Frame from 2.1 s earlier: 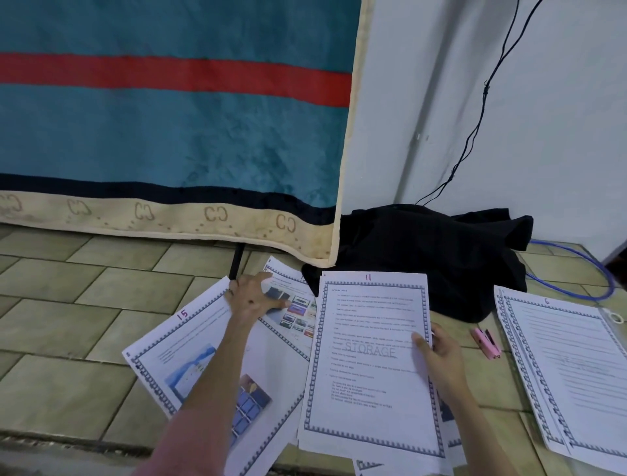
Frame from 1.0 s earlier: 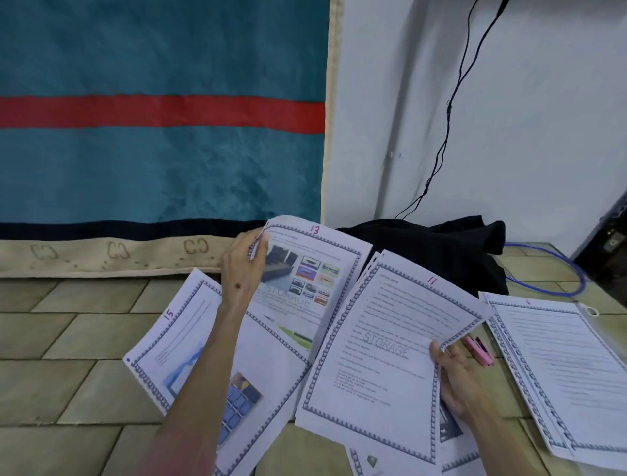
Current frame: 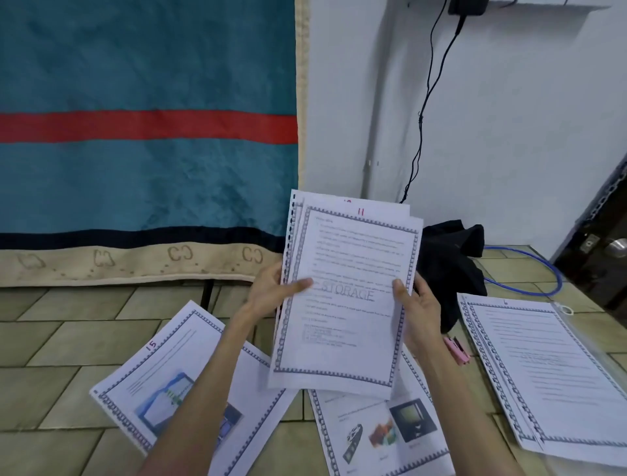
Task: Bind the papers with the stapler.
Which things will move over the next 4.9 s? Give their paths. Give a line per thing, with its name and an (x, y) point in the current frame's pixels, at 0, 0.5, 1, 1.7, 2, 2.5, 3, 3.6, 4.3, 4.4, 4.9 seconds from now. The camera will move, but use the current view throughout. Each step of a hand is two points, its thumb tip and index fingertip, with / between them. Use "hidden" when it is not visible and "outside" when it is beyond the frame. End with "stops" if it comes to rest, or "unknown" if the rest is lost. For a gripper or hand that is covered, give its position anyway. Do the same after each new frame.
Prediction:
printed paper stack numbered 11: (346, 299) (345, 289) (434, 297) (395, 330) (368, 381) (363, 308) (299, 301) (271, 383) (280, 324) (297, 300) (331, 313)
printed sheet numbered 14: (377, 417) (377, 417) (377, 417) (377, 417) outside (362, 471) hidden hidden hidden hidden hidden
printed sheet numbered 15: (191, 393) (191, 393) (206, 403) (228, 437) (257, 431) (257, 431) (257, 431) outside outside hidden hidden
left hand: (315, 273)/(309, 270) (306, 317)/(298, 310) (214, 357)/(174, 357) (286, 350)/(291, 344) (315, 342)/(301, 334) (326, 316)/(324, 301) (267, 334)/(252, 319) (247, 393)/(221, 389) (242, 324)/(237, 313) (260, 310)/(254, 302) (289, 291)/(286, 285)
right hand: (392, 282)/(400, 265) (362, 313)/(362, 300) (416, 328)/(408, 327) (414, 341)/(407, 336) (390, 383)/(409, 354) (390, 325)/(394, 302) (321, 336)/(327, 319) (280, 379)/(296, 365) (318, 336)/(317, 309) (330, 323)/(334, 295) (354, 313)/(362, 288)

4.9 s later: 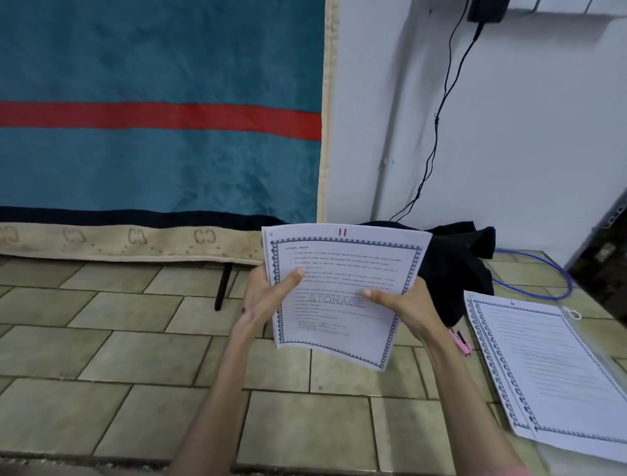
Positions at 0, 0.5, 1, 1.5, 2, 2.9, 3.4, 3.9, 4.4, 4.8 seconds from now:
printed paper stack numbered 11: (341, 292) (340, 290) (338, 298) (344, 361) (345, 359) (337, 363) (337, 365) (345, 370) (350, 375) (354, 377)
small pink stapler: (459, 342) (459, 342) (459, 342) (459, 342) (459, 342) (459, 342) (437, 341) (411, 270) (340, 274) (340, 275)
left hand: (303, 271)/(301, 264) (307, 282)/(305, 278) (311, 289)/(311, 288) (322, 311)/(322, 307) (320, 321)/(322, 316) (311, 310)/(315, 310) (315, 312)/(320, 311) (322, 318)/(329, 313) (331, 317)/(337, 310) (334, 318)/(339, 312)
right hand: (362, 294)/(370, 271) (358, 294)/(363, 278) (361, 300)/(363, 286) (362, 358)/(362, 342) (363, 357)/(361, 342) (376, 316)/(371, 323) (439, 341)/(443, 337) (402, 272)/(408, 257) (331, 280)/(324, 255) (326, 288)/(319, 263)

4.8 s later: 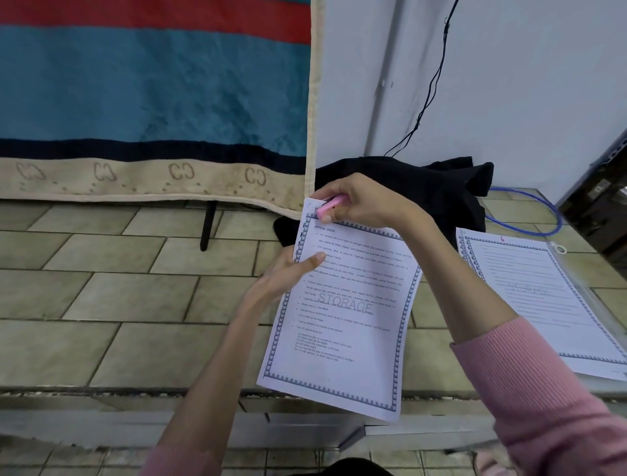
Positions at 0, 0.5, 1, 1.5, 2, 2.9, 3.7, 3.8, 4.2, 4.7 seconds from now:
printed paper stack numbered 11: (345, 309) (350, 310) (354, 311) (326, 302) (327, 306) (316, 312) stops
printed paper stack numbered 6: (534, 299) (534, 299) (534, 299) (534, 299) (534, 299) (533, 299) (523, 298) (531, 296) (474, 259) (353, 304)
small pink stapler: (332, 206) (333, 203) (329, 207) (412, 274) (421, 275) stops
left hand: (325, 253)/(330, 248) (327, 254)/(334, 248) (329, 257)/(335, 252) (305, 253)/(306, 251) (307, 255)/(305, 253) (479, 285)/(476, 278) (479, 281)/(465, 273) (479, 272)/(475, 267) (415, 242)/(408, 235) (299, 297)/(293, 291)
right hand: (317, 221)/(309, 196) (317, 214)/(313, 203) (317, 221)/(312, 211) (409, 274)/(406, 277) (370, 278)/(374, 270) (558, 295)/(562, 285) (550, 313)/(579, 310) (559, 311)/(579, 306) (519, 254)/(518, 267) (394, 287)/(393, 272)

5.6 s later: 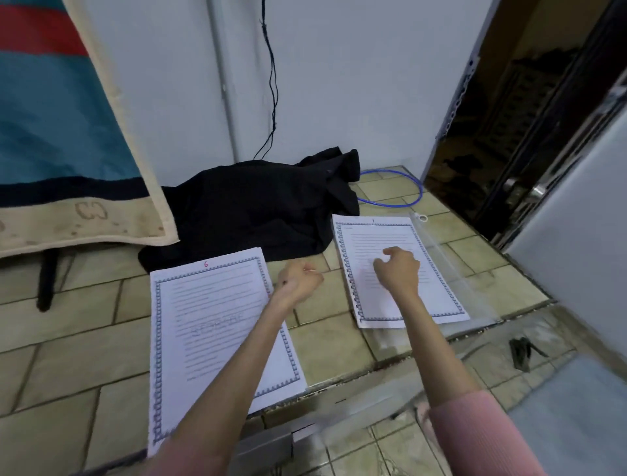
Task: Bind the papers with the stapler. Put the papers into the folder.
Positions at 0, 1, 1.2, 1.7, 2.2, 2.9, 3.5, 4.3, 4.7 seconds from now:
printed paper stack numbered 1: (392, 270) (344, 249) (253, 289) (215, 327) (217, 336) stops
translucent giraffe zip folder: (451, 290) (451, 290) (451, 290) (451, 290) (399, 281) (400, 274) (140, 215) hidden hidden
left hand: (318, 276)/(320, 271) (299, 278)/(294, 258) (214, 307)/(199, 298) (160, 355)/(163, 350) (272, 306)/(250, 285) (272, 308)/(251, 284) (206, 307)/(213, 312) (108, 209)/(107, 202) (108, 223)/(98, 212)
right hand: (379, 260)/(387, 250) (387, 245)/(382, 255) (305, 255)/(305, 263) (274, 306)/(279, 295) (393, 267)/(425, 261) (444, 246)/(458, 249) (293, 155)/(281, 153) (238, 205)/(237, 209) (94, 210)/(97, 205)

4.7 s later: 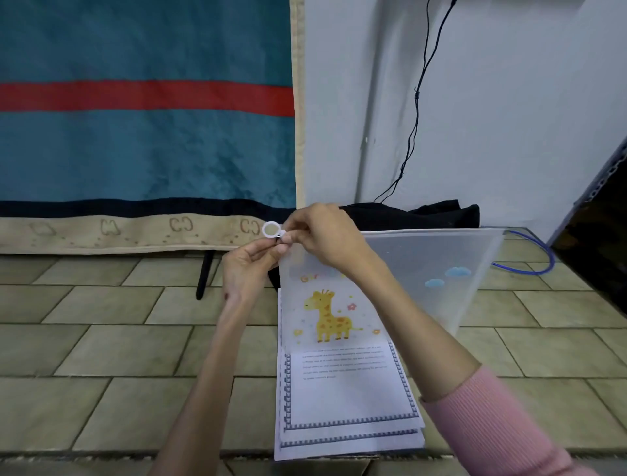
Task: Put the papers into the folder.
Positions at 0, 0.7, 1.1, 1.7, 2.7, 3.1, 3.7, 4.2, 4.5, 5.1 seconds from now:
translucent giraffe zip folder: (382, 285) (370, 287) (364, 286) (337, 222) (330, 345) (331, 374) (246, 365) (240, 357) stops
left hand: (285, 245)/(283, 236) (275, 238)/(270, 233) (266, 236)/(260, 232) (275, 207)/(267, 201) (390, 347)/(372, 332) (380, 328)/(374, 321) (297, 339)/(304, 342) (293, 337)/(292, 336) stops
right hand: (282, 233)/(281, 229) (388, 227)/(394, 229) (464, 222)/(466, 222) (408, 177)/(382, 198) (391, 308)/(365, 307) (373, 319)/(357, 310) (369, 318)/(358, 318) (372, 332)/(378, 330) (366, 330)/(374, 330) (357, 324)/(356, 324)

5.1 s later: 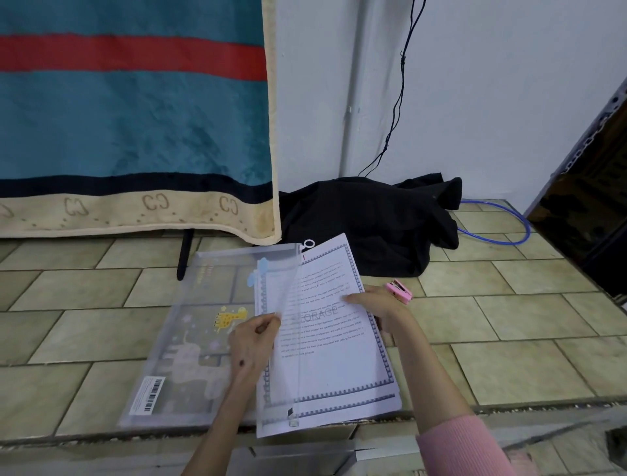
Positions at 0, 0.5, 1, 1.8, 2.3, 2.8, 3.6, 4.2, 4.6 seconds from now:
printed paper stack numbered 1: (323, 332) (330, 336) (402, 289) (391, 356) (374, 321) (357, 322) (339, 315) (313, 316) (305, 330)
translucent giraffe zip folder: (223, 336) (224, 335) (225, 337) (224, 339) (220, 339) (220, 337) (223, 321) (233, 328) (249, 341)
left hand: (278, 313)/(277, 311) (278, 316)/(279, 315) (278, 316)/(280, 313) (284, 316)/(285, 309) (290, 315)/(289, 303) (286, 314)/(285, 302) (277, 367)/(274, 361) (303, 364)/(299, 356) (198, 320)/(176, 326)
right hand: (343, 299)/(342, 298) (345, 315)/(349, 312) (411, 289)/(404, 281) (394, 328)/(385, 322) (378, 297)/(372, 293) (365, 311)/(354, 311) (367, 317)/(361, 310) (341, 321)/(335, 311) (334, 326)/(328, 315)

